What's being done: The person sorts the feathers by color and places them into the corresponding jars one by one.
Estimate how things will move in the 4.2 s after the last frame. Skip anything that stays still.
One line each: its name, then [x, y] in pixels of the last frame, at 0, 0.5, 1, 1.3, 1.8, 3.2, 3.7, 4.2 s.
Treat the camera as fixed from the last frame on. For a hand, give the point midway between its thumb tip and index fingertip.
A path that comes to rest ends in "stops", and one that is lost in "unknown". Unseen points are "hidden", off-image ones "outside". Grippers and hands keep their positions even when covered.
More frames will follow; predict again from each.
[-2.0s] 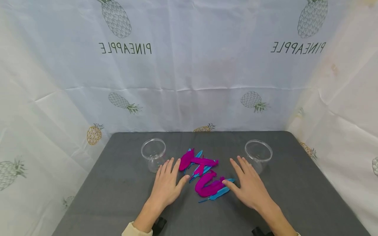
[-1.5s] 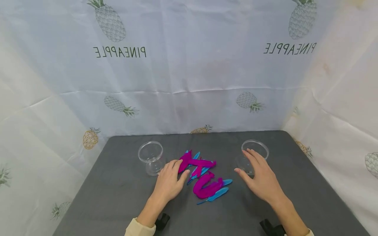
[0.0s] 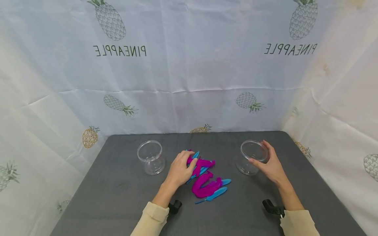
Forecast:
magenta feather: [204, 163] [204, 163] [204, 163] [204, 163] [216, 161] [219, 164] [219, 165] hidden
left hand: [195, 158] [202, 158] [208, 161] [211, 163] [215, 166] stops
right hand: [260, 151] [259, 152] [259, 153] [257, 153] [253, 154] [253, 155] unknown

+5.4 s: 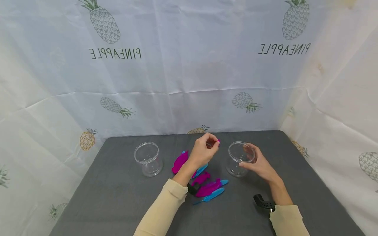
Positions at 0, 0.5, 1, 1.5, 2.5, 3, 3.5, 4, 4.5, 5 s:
magenta feather: [217, 142] [223, 145] [232, 143] [237, 151] [236, 157] [235, 167] stops
left hand: [219, 145] [224, 137] [230, 132] [233, 139] [236, 150] [230, 150] [224, 157] [223, 170] [222, 179] [221, 185]

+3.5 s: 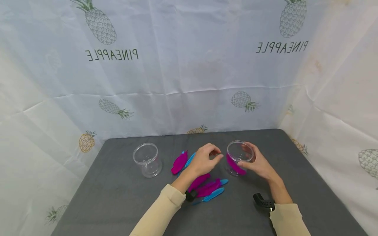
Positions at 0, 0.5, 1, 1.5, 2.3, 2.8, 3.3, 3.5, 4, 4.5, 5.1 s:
magenta feather: [209, 189] [209, 189] [209, 189] [206, 191] [206, 190] [204, 189] [204, 183] [205, 179] [211, 169] [217, 159] [227, 149]
blue feather: [223, 182] [223, 182] [223, 182] [223, 182] [221, 182] [219, 178] [214, 182] stops
left hand: [223, 157] [222, 170] [222, 179] [221, 185] [218, 188] [216, 185] [218, 176] [218, 171] [219, 157] [222, 145] [226, 135]

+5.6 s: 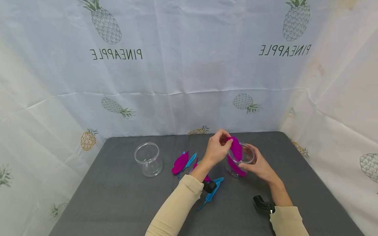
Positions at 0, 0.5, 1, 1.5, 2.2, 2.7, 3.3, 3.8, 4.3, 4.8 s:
magenta feather: [236, 149] [235, 154] [234, 165] stops
left hand: [233, 140] [234, 146] [230, 148] [221, 148] [203, 151] [200, 155] [199, 163] [199, 163] [198, 162] [198, 158]

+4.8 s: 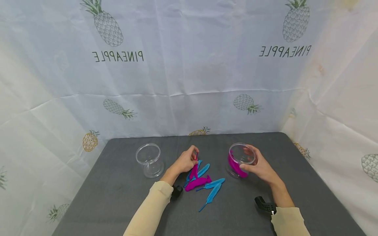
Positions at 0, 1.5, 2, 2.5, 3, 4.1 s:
magenta feather: [194, 170] [217, 157] [227, 149] [233, 151] [234, 162] [235, 164]
left hand: [199, 158] [223, 145] [227, 137] [229, 141] [230, 150] [214, 174]

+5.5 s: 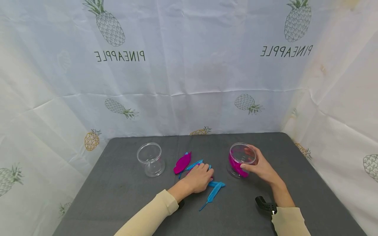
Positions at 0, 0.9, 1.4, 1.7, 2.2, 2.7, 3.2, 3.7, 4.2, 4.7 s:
magenta feather: [211, 180] [220, 170] [219, 165] [218, 167] [224, 161] [230, 151] [233, 149] [237, 155] [239, 159] [240, 160]
left hand: [212, 181] [222, 173] [226, 164] [228, 159] [231, 152] [233, 141] [233, 139] [239, 146] [243, 151] [240, 147]

